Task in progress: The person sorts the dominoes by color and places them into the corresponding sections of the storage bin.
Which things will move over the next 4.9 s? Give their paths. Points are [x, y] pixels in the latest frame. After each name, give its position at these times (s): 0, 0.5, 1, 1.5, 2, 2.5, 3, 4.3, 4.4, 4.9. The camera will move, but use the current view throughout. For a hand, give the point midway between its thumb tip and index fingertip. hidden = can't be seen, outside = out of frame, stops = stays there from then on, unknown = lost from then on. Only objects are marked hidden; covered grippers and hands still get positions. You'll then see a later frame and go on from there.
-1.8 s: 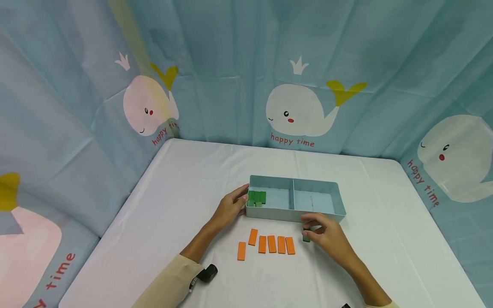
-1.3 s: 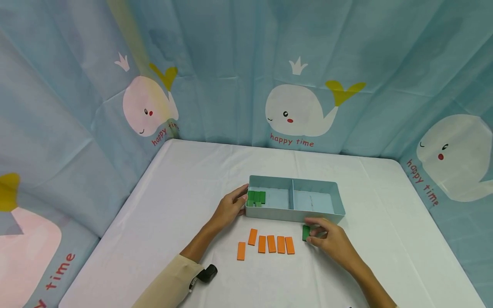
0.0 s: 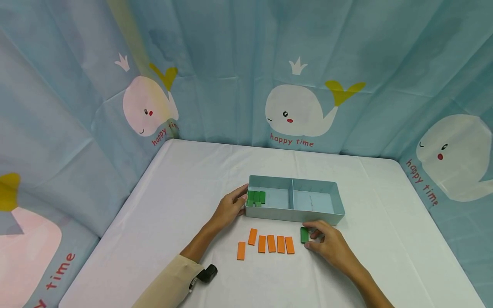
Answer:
green domino: [304, 234] [301, 233] [299, 228] [296, 221] [293, 214] [290, 209] [287, 202] [269, 196] stops
right hand: [301, 237] [297, 236] [295, 230] [292, 223] [290, 217] [287, 210] [282, 204] [265, 196] [265, 196] [261, 197]

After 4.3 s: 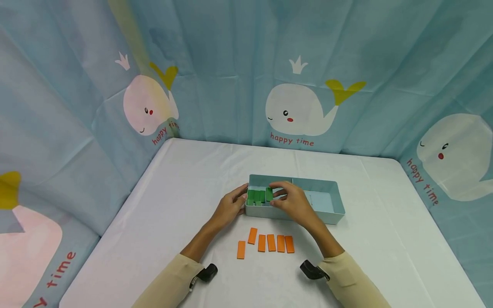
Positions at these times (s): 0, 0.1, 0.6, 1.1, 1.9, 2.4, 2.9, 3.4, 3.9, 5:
green domino: [269, 195] [268, 195] [266, 196] [264, 200] [262, 202] stops
right hand: [265, 195] [265, 195] [261, 196] [260, 199] [260, 198] [264, 196] [271, 198] [277, 208] [281, 223] [285, 248]

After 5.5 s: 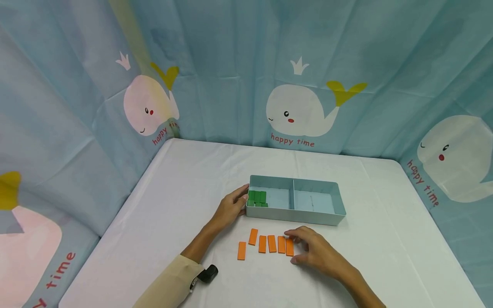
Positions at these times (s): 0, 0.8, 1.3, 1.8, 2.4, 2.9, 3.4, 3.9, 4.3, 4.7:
orange domino: [290, 247] [292, 240] [300, 225] [309, 212] [312, 202] [310, 198] [306, 195] [303, 196] [300, 197] [298, 197]
right hand: [284, 250] [287, 240] [298, 226] [307, 213] [311, 203] [309, 198] [303, 196] [300, 195] [297, 195] [295, 194]

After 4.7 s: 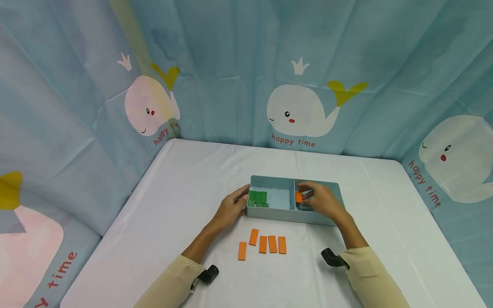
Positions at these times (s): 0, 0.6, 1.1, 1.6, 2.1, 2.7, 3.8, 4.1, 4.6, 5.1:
right hand: [296, 195] [293, 195] [296, 194] [299, 195] [299, 203] [292, 223] [278, 244] [276, 246] [277, 246] [282, 240]

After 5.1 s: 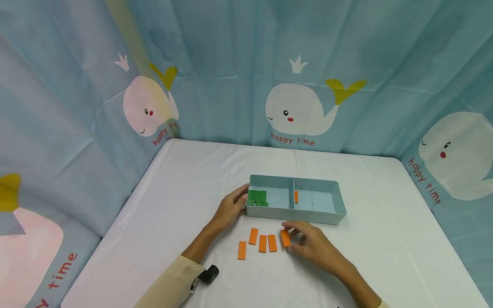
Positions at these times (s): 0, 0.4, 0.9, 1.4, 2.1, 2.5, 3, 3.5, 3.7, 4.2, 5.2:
orange domino: [285, 239] [293, 228] [303, 215] [310, 205] [309, 198] [307, 197] [305, 195] [304, 197] stops
right hand: [281, 239] [290, 229] [301, 216] [307, 206] [307, 198] [304, 196] stops

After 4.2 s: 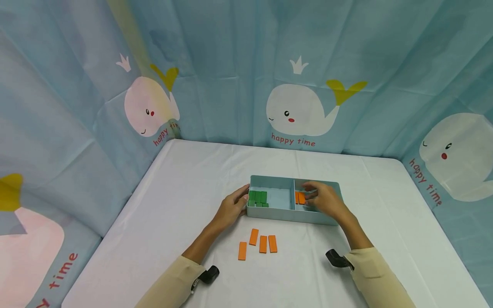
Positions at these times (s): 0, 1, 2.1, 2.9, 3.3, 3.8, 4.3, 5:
orange domino: [273, 244] [273, 244] [273, 244] [273, 244] [272, 244] [273, 244] [273, 242] [286, 230]
right hand: [300, 195] [303, 196] [288, 219] [271, 237] [266, 242] [266, 244] [267, 243] [282, 231]

